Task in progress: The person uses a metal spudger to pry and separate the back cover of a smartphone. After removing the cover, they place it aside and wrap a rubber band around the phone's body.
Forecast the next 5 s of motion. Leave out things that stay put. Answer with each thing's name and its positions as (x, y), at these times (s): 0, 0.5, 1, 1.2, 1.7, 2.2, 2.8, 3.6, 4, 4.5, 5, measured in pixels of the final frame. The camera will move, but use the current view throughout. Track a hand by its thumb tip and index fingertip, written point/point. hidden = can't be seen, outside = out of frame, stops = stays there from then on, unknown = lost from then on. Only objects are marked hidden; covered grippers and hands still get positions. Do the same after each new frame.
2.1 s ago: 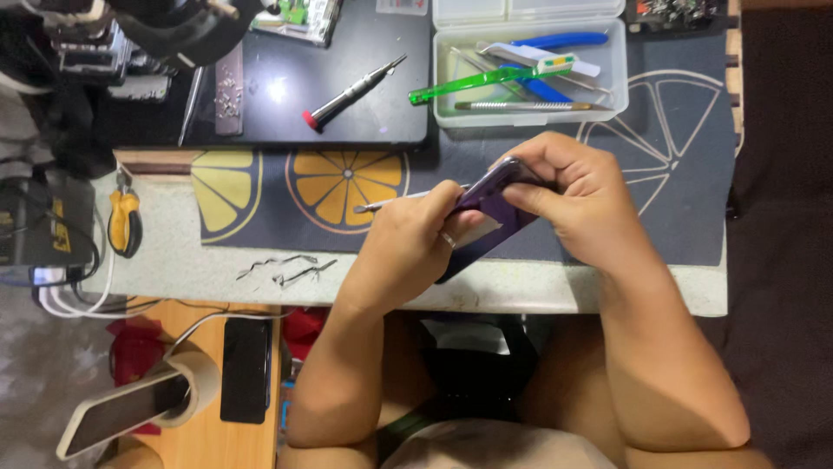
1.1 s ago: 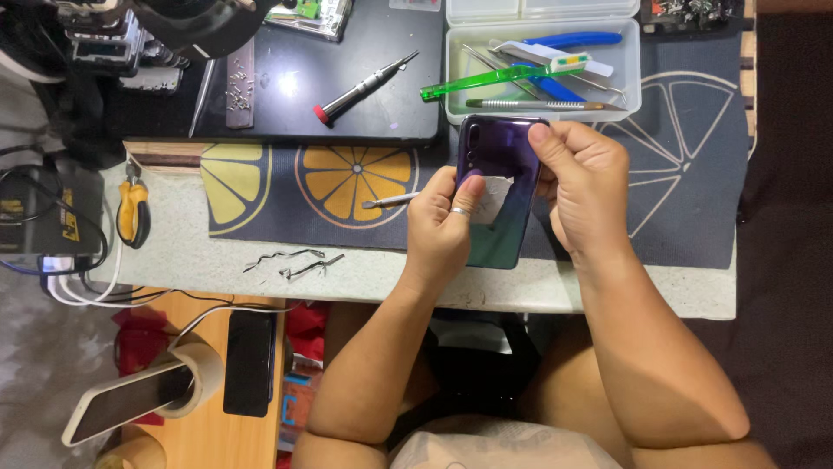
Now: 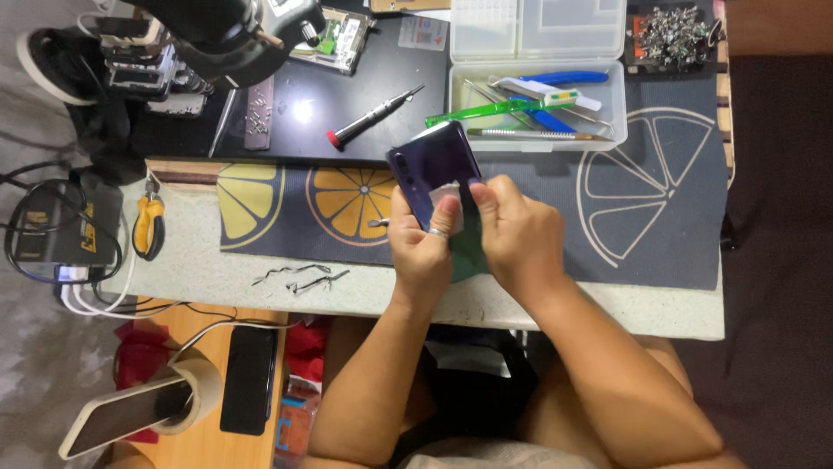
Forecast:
purple and teal smartphone: (449, 198) (477, 170) (482, 170) (468, 185) (443, 210) (475, 233) (480, 240) (483, 246) (484, 249) (485, 242) (489, 238)
left hand: (452, 198)/(437, 178) (456, 191)/(465, 203) (468, 196)/(476, 199) (452, 189)/(456, 173) (421, 180)/(421, 176) (466, 199)/(469, 192) (465, 198)/(472, 199) (483, 207)/(484, 200) (495, 208)/(489, 194) (498, 208)/(490, 198) (502, 208)/(494, 194)
right hand: (476, 189)/(490, 208) (507, 162)/(500, 187) (513, 157)/(509, 188) (496, 169)/(500, 195) (468, 194)/(482, 212) (497, 176)/(495, 190) (491, 187)/(485, 173) (503, 193)/(490, 176) (539, 163)/(528, 149) outside outside

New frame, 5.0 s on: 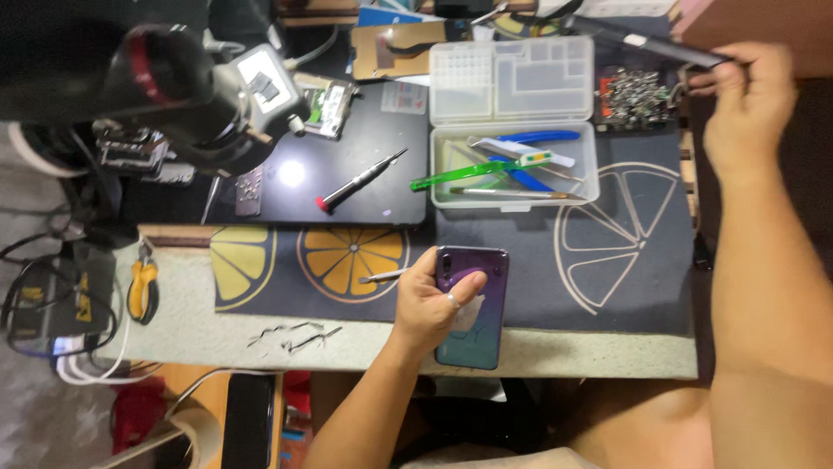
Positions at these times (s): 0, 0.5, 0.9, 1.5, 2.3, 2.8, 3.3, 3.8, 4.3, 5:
purple and teal smartphone: (470, 307) (472, 308) (474, 308) (472, 306) (467, 311) (470, 309) (470, 307) (434, 285) (437, 294) (423, 282)
black tablet playing video: (651, 42) (694, 36) (793, 20) (672, 23) (587, 52) (602, 69) (602, 69) hidden hidden hidden
bunch of colored rubber bands: (518, 25) (518, 25) (518, 25) (518, 25) (518, 25) (510, 41) (496, 148) (479, 279) (483, 287) (489, 301)
left hand: (482, 280)/(475, 264) (482, 279)/(474, 266) (484, 280)/(476, 265) (483, 279)/(475, 266) (481, 283)/(473, 270) (481, 281)/(473, 271) (474, 279)/(466, 264) (423, 256)/(417, 244) (429, 261)/(424, 248) (414, 251)/(410, 239)
right hand: (723, 64)/(723, 60) (729, 66)/(729, 66) outside/(832, 52) (760, 0)/(739, 13) (640, 19)/(630, 26) (523, 41)/(529, 42) unknown

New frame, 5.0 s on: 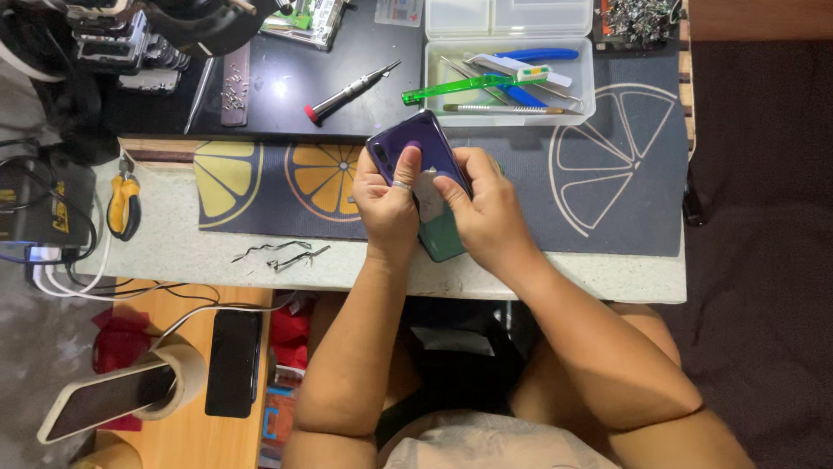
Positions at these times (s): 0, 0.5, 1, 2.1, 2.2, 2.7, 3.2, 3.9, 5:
purple and teal smartphone: (424, 186) (428, 190) (629, 105) (580, 109) (577, 108) (569, 112) (562, 116) (565, 116) (576, 110)
red rubber band: hidden hidden hidden hidden hidden (480, 157) (475, 147) (519, 148) (510, 159)
left hand: (415, 151)/(411, 143) (416, 155)/(411, 140) (447, 173)/(443, 174) (471, 175)/(468, 170) (470, 175)/(470, 167) (472, 151)/(472, 143) (473, 137)/(473, 117) (523, 156)/(517, 95) (513, 153)/(513, 140)
right hand: (438, 177)/(445, 158) (444, 181)/(453, 164) (659, 84)/(640, 101) (602, 99)/(596, 92) (597, 101)/(592, 93) (589, 103)/(584, 94) (578, 109)/(576, 97) (582, 103)/(581, 98) (592, 99)/(591, 94)

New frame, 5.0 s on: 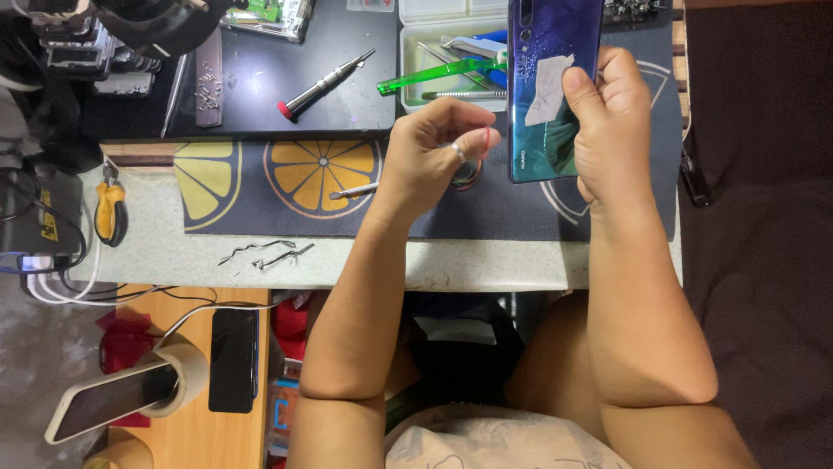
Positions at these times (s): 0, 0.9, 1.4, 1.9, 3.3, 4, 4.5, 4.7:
purple and teal smartphone: (553, 81) (513, 104) (462, 145) (455, 150) (528, 89) (528, 90) (516, 96) (487, 98)
red rubber band: (487, 138) (467, 117) (398, 111) (408, 111) (505, 93) (506, 97) (497, 99) (477, 88)
left hand: (489, 131)/(489, 118) (453, 116)/(465, 84) (396, 115)/(381, 88) (415, 114)/(373, 84) (479, 180)/(471, 144) (478, 179)/(472, 161) (487, 176)/(472, 150) (433, 157)/(416, 136)
right hand: (568, 67)/(568, 62) (534, 86)/(508, 80) (476, 133)/(478, 118) (470, 140)/(481, 126) (547, 83)/(550, 72) (548, 83)/(550, 71) (537, 96)/(540, 89) (509, 122)/(517, 104)

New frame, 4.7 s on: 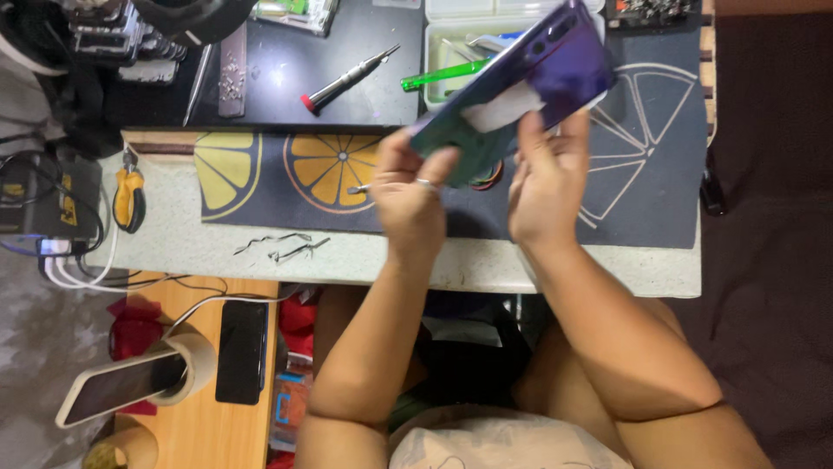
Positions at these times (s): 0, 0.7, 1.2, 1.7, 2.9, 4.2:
purple and teal smartphone: (510, 94) (462, 160) (501, 115) (488, 124) (687, 76) (585, 79)
red rubber band: (501, 83) (477, 147) (520, 108) (509, 111) hidden (607, 73)
left hand: (452, 152)/(436, 131) (447, 120)/(449, 71) (460, 132)/(452, 113) (456, 140)/(443, 116) (468, 152)/(456, 149) (439, 159)/(429, 160)
right hand: (532, 120)/(541, 101) (465, 162)/(454, 140) (506, 114)/(503, 101) (500, 119)/(491, 104) (746, 42)/(732, 34) (590, 72)/(593, 62)

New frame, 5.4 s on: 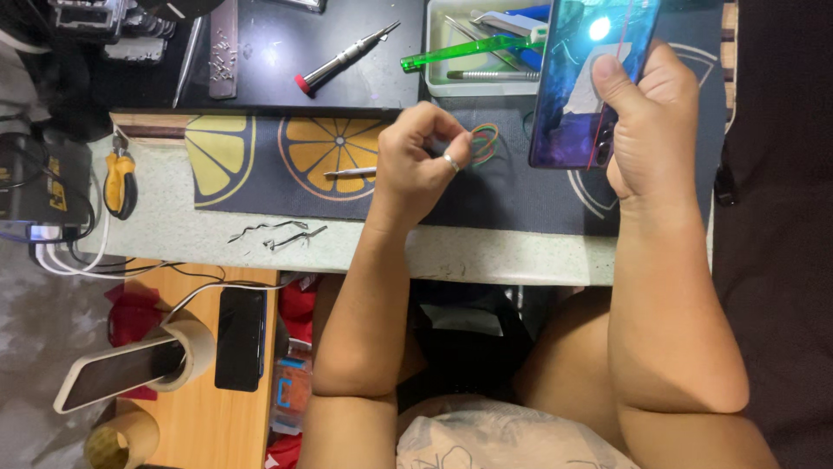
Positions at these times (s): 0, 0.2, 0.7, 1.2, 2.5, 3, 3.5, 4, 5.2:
purple and teal smartphone: (592, 72) (590, 74) (528, 93) (494, 127) (535, 89) (479, 144) (568, 92) (694, 59) (510, 121)
red rubber band: (616, 68) (613, 70) (549, 83) (508, 113) (555, 80) (495, 134) hidden hidden (534, 108)
red rubber band: (474, 138) (477, 141) (432, 99) (439, 104) (507, 90) (456, 150) hidden hidden (495, 121)
yellow rubber band: (435, 144) (435, 144) (435, 144) (435, 144) (435, 144) (435, 144) (435, 144) (442, 139) (452, 133)
left hand: (469, 141)/(457, 140) (464, 133)/(453, 133) (424, 98)/(412, 89) (446, 93)/(383, 43) (487, 129)/(471, 90) (432, 103)/(422, 83) (409, 99)/(399, 68) (451, 139)/(437, 143) (462, 155)/(441, 115)
right hand: (599, 58)/(598, 44) (596, 61)/(598, 48) (533, 89)/(530, 76) (495, 126)/(488, 107) (537, 88)/(535, 70) (483, 147)/(476, 127) (587, 72)/(580, 64) (754, 16)/(723, 8) (525, 117)/(506, 102)

